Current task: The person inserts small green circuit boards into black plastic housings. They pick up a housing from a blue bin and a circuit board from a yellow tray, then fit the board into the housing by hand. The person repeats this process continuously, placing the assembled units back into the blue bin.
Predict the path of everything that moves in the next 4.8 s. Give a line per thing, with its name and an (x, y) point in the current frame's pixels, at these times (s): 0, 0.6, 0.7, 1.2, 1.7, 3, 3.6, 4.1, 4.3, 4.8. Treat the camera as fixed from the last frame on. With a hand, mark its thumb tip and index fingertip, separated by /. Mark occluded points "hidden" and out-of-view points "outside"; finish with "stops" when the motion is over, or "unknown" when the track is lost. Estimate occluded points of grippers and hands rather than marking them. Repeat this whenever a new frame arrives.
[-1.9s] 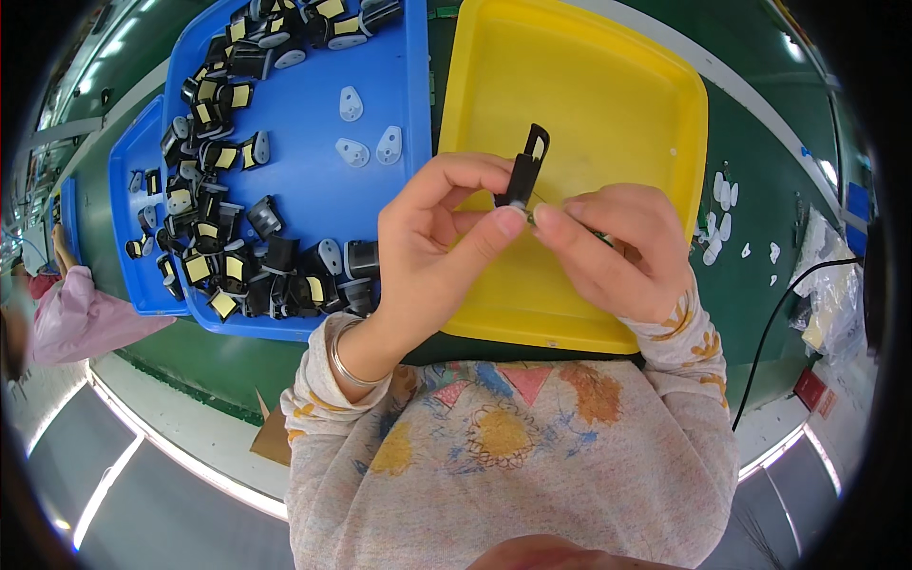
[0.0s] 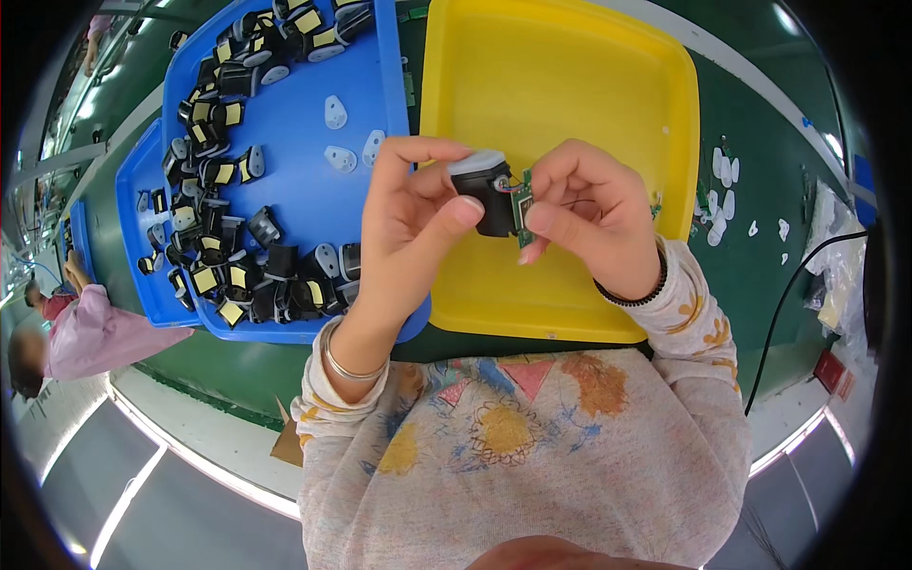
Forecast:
small green circuit board with wires: (523, 209) (517, 204) (517, 207) (507, 205) (501, 218) hidden hidden hidden hidden hidden
black plastic housing with grey cap: hidden hidden hidden hidden hidden (492, 162) (517, 182) (518, 194) (517, 191) (488, 174)
small green circuit board with wires: hidden hidden hidden hidden hidden (549, 212) (553, 215) (554, 191) (554, 196) (548, 216)
left hand: (476, 207)/(456, 153) (490, 209)/(458, 164) (494, 210)/(465, 165) (498, 225)/(482, 157) (488, 226)/(483, 165) (484, 187)/(476, 157) (497, 217)/(494, 179) (516, 231)/(512, 191) (520, 248)/(503, 198) (508, 233)/(478, 185)
right hand: (529, 216)/(527, 200) (528, 217)/(525, 199) (528, 220)/(521, 203) (513, 229)/(526, 216) (516, 235)/(532, 221) (570, 225)/(584, 204) (547, 220)/(558, 203) (543, 204)/(553, 178) (544, 207)/(554, 181) (537, 217)/(549, 196)

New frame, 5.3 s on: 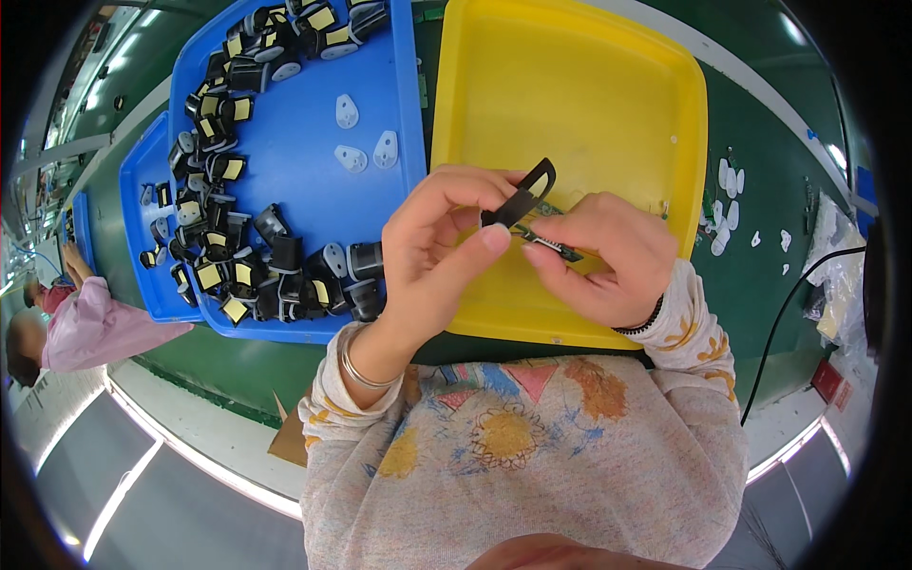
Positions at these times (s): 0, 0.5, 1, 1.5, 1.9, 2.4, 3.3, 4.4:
black plastic housing with grey cap: (522, 197) (508, 187) (504, 201) (504, 203) (515, 190) (497, 118) hidden hidden
small green circuit board with wires: (549, 244) (533, 213) (540, 209) (533, 216) (527, 221) (522, 134) hidden hidden
yellow plastic tray: (570, 164) (570, 164) (570, 164) (570, 164) (570, 164) (570, 164) (632, 187) (620, 181)
left hand: (503, 236)/(503, 204) (508, 226)/(495, 191) (507, 219)/(488, 166) (523, 235)/(495, 174) (521, 235)/(506, 172) (415, 192)/(390, 140) (208, 176)/(206, 160) (443, 295)/(450, 289)
right hand: (538, 247)/(547, 226) (535, 230)/(536, 208) (548, 220)/(545, 200) (543, 229)/(539, 219) (540, 238)/(554, 228) (545, 135)/(552, 126) (467, 92)/(462, 35) (444, 152)/(425, 134)

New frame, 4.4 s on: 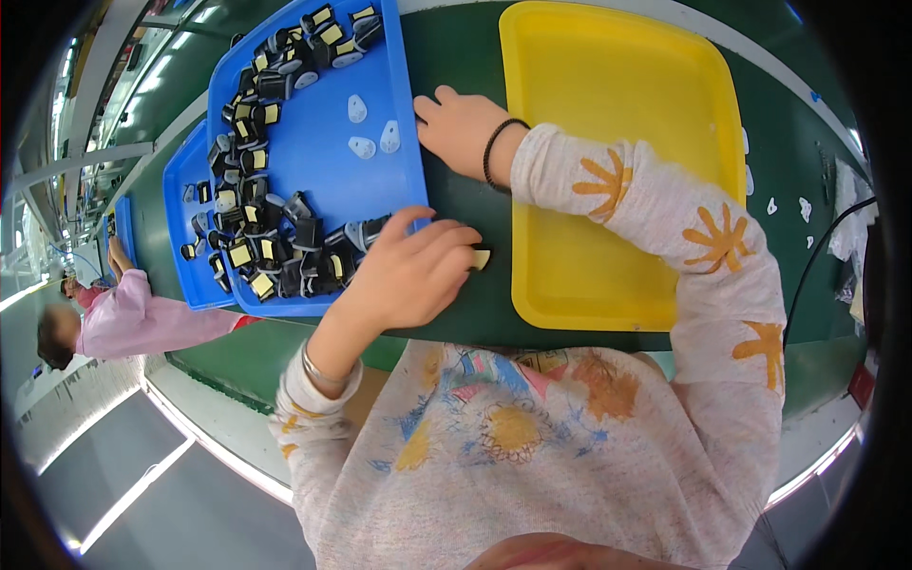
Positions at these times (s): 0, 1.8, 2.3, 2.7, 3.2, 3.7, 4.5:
black plastic housing with grey cap: (475, 259) (546, 133) (535, 131) (538, 129) (539, 128) (540, 136) (537, 156)
small green circuit board with wires: hidden (592, 154) (585, 158) (600, 174) (588, 185) (561, 184) (568, 186)
left hand: (445, 264)/(450, 256) (539, 177)/(533, 141) (537, 178)/(526, 146) (539, 177)/(529, 154) (536, 181)/(531, 149) (529, 178)/(524, 155) (535, 169)/(522, 126)
right hand: (450, 141)/(432, 127) (601, 162)/(603, 140) (605, 167)/(581, 164) (614, 180)/(580, 163) (617, 177)/(567, 152) (579, 200)/(571, 176) (579, 190)/(578, 170)

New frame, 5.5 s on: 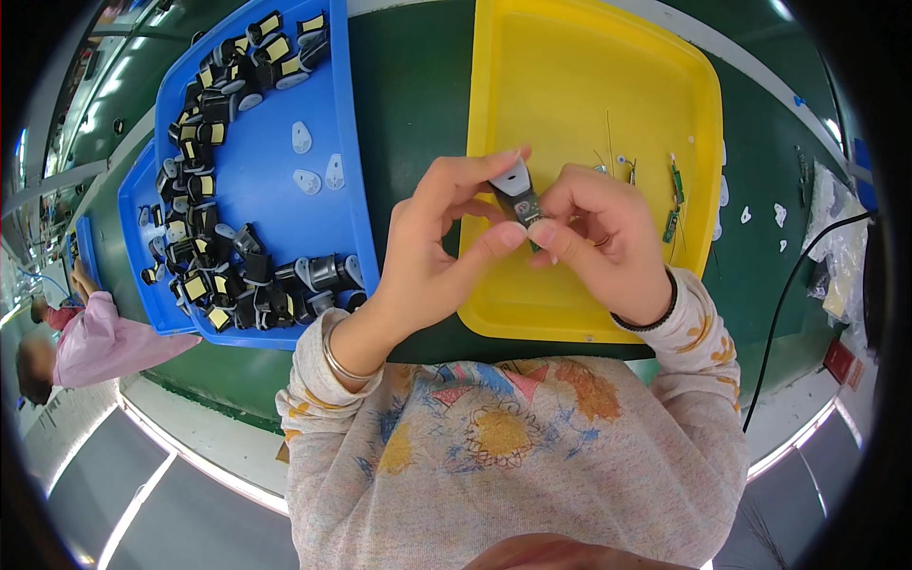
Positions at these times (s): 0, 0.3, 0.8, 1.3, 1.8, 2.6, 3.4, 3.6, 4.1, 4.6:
black plastic housing with grey cap: (514, 188) (507, 194) (504, 138) outside outside outside hidden hidden hidden hidden
small green circuit board with wires: (530, 218) (516, 222) (533, 165) hidden hidden hidden hidden hidden hidden hidden
black plastic housing with grey cap: hidden hidden hidden hidden (246, 81) (523, 188) (513, 150) (518, 152) (533, 167) (508, 192)
small green circuit board with wires: hidden hidden (566, 200) (566, 200) (552, 216) (569, 309) (575, 199) (572, 208) (573, 216) (541, 220)
left hand: (513, 228)/(506, 162) (510, 234)/(505, 167) (492, 248)/(476, 139) (272, 94)/(245, 81) (245, 106)/(270, 66) (526, 211)/(520, 156) (519, 215)/(500, 166) (518, 210)/(505, 170) (529, 228)/(518, 185) (533, 234)/(494, 220)
right hand: (537, 235)/(546, 229) (531, 240)/(548, 232) (546, 177)/(555, 168) outside (563, 224)/(566, 203) (584, 322)/(571, 277) (560, 208)/(584, 184) (557, 216)/(580, 195) (564, 226)/(578, 209) (565, 223)/(569, 209)

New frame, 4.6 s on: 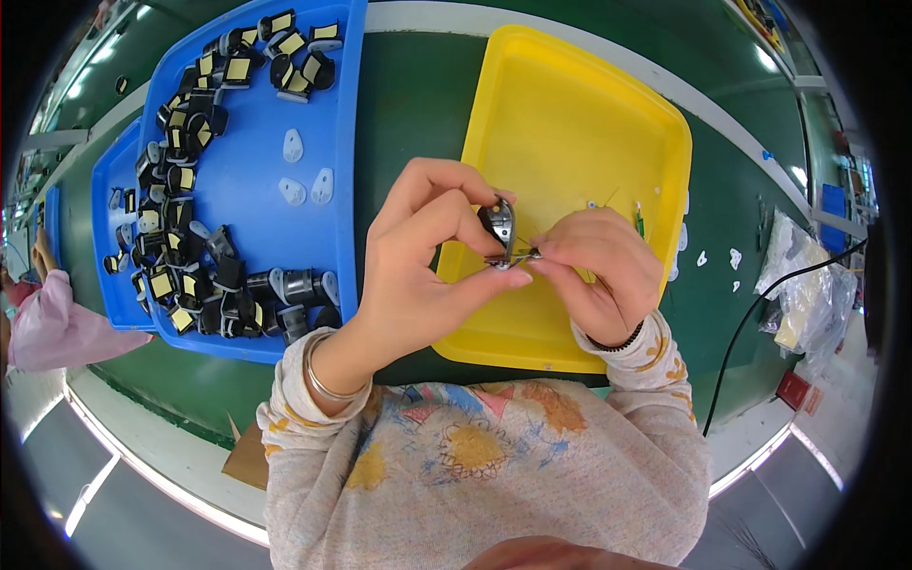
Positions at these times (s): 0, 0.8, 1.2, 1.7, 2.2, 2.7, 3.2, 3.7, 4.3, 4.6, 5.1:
black plastic housing with grey cap: (499, 228) (504, 234) (497, 225) (515, 224) (518, 226) (519, 228) (508, 219) (504, 215) (429, 61) outside hidden
small green circuit board with wires: (524, 256) (527, 261) (540, 258) (543, 247) (539, 246) (538, 249) (518, 248) (516, 244) (459, 87) hidden hidden
black plastic housing with grey cap: hidden hidden hidden hidden hidden hidden hidden (314, 72) (314, 72) (311, 75) (296, 108)
small green circuit board with wires: (604, 220) (604, 220) (604, 220) (604, 220) (604, 220) (604, 220) (604, 220) (604, 220) (604, 220) (604, 220) (589, 161)
left hand: (516, 268)/(485, 252) (512, 270)/(480, 257) (498, 243)/(492, 184) (524, 260)/(509, 193) (515, 260)/(510, 196) (512, 259)/(508, 194) (506, 255)/(507, 192) (498, 253)/(504, 187) (393, 126)/(371, 76) (337, 116)/(324, 82) (315, 101)/(289, 104)
right hand: (544, 260)/(552, 249) (538, 267)/(537, 249) (550, 270)/(551, 248) (553, 259)/(559, 237) (548, 257)/(541, 247) (548, 259)/(543, 251) (530, 259)/(539, 247) (522, 260)/(534, 248) (471, 94)/(473, 84) outside (592, 163)/(585, 150)

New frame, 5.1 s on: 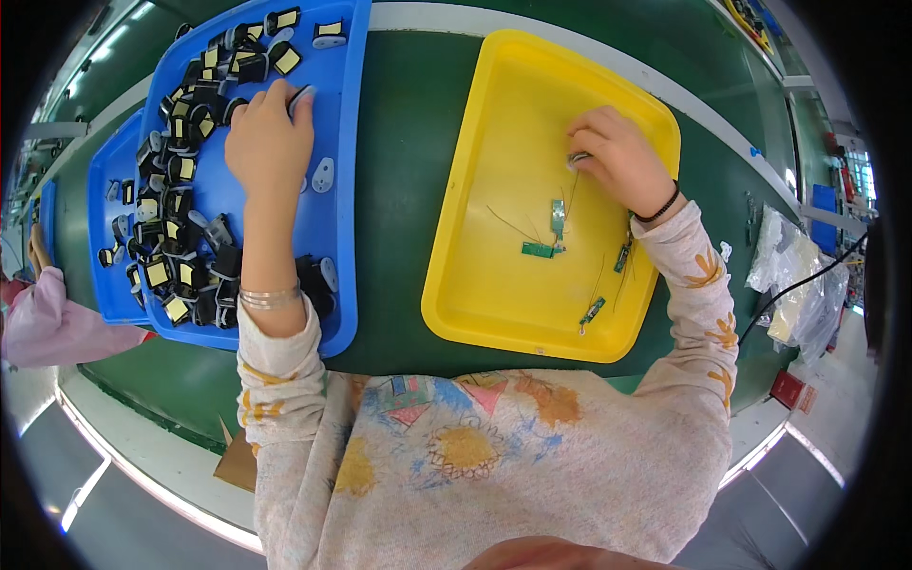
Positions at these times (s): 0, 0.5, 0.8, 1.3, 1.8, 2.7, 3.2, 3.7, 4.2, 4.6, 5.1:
black plastic housing with grey cap: (299, 101) (512, 171) (497, 169) (490, 165) (493, 172) (483, 210) (478, 192) (454, 183) (449, 193) (476, 203) (468, 192)
small green circuit board with wires: (580, 157) (527, 207) (535, 188) (531, 205) (543, 198) (527, 202) (518, 204) (519, 204) (492, 239) (507, 204) (496, 206)
left hand: (318, 94)/(292, 97) (488, 208)/(499, 180) (494, 215)/(481, 173) (486, 215)/(487, 163) (481, 211)/(490, 173) (486, 263)/(450, 239) (486, 229)/(470, 165) (458, 203)/(449, 158) (451, 210)/(462, 158) (474, 210)/(481, 162) (471, 196)/(467, 150)
right hand: (583, 156)/(576, 144) (535, 213)/(511, 204) (529, 205)/(523, 170) (538, 210)/(518, 192) (541, 216)/(514, 199) (522, 236)/(506, 227) (515, 221)/(509, 196) (507, 224)/(514, 193) (509, 238)/(485, 242) (513, 220)/(516, 207) (509, 224)/(510, 209)

